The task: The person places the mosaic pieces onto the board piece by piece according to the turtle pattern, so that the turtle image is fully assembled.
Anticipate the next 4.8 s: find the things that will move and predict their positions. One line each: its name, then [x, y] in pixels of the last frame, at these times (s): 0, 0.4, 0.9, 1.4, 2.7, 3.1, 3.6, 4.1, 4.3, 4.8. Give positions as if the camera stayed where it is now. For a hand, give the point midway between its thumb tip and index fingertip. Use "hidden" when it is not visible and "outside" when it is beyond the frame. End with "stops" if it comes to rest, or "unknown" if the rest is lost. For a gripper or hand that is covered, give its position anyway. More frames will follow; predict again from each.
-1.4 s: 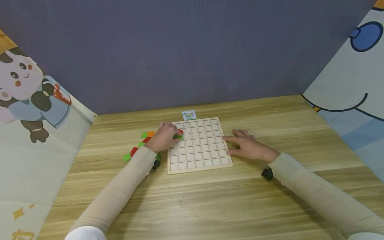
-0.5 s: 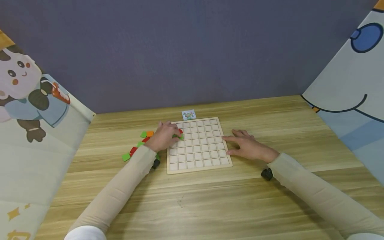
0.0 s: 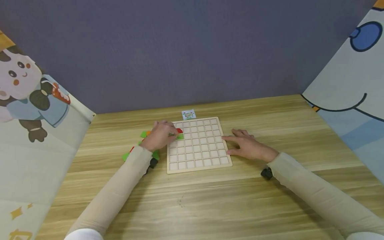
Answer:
green square tile: [157, 157] [157, 157] [157, 157] [157, 157] [158, 160] [158, 161] [158, 159] [159, 158] [159, 157] [167, 147]
left hand: [179, 138] [162, 137] [155, 155] [154, 163] [158, 161] [158, 165] [158, 162] [158, 161] [158, 160] [167, 151]

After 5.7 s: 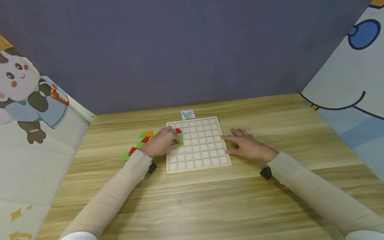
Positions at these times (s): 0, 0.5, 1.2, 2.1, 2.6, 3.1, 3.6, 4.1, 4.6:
left hand: [180, 146] [180, 147] [175, 148] [151, 152] [145, 147] [148, 148] [150, 145] stops

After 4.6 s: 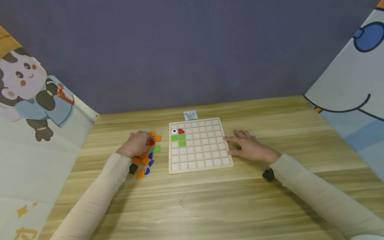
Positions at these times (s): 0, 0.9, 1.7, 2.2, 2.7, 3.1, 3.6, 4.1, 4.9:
red quarter-circle tile: [152, 143] [167, 143] [182, 149] stops
left hand: [153, 144] [169, 147] [183, 154] [186, 152] [186, 151] [182, 149] [158, 143] [141, 146] [137, 152]

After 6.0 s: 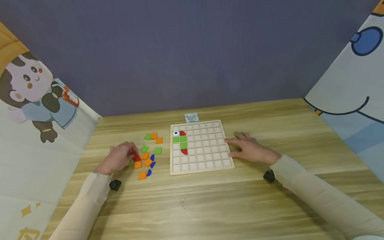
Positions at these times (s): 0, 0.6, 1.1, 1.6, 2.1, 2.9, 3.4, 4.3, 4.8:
red quarter-circle tile: [133, 151] [137, 146] [156, 139] [175, 138] [187, 138] [191, 136] stops
left hand: [135, 157] [140, 147] [158, 140] [177, 137] [188, 138] [192, 136] stops

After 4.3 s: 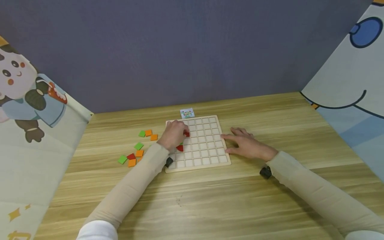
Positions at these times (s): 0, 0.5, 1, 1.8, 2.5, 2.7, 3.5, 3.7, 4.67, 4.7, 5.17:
orange square tile: [154, 137] [154, 137] [154, 137] [154, 137] [153, 141] [153, 141] [155, 140] [157, 138] [178, 140] [179, 140] [185, 142]
left hand: [189, 136] [188, 133] [171, 130] [150, 140] [155, 144] [154, 143] [156, 143] [159, 141] [179, 143] [180, 144] [185, 145]

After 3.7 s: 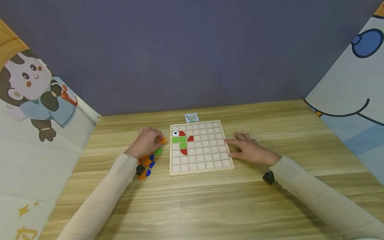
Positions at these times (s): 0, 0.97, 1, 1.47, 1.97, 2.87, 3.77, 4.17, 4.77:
orange square tile: [163, 141] [183, 143] [184, 143] [189, 145] stops
left hand: [164, 144] [184, 146] [184, 146] [189, 148] [192, 148] [186, 146] [161, 140] [156, 139] [153, 141]

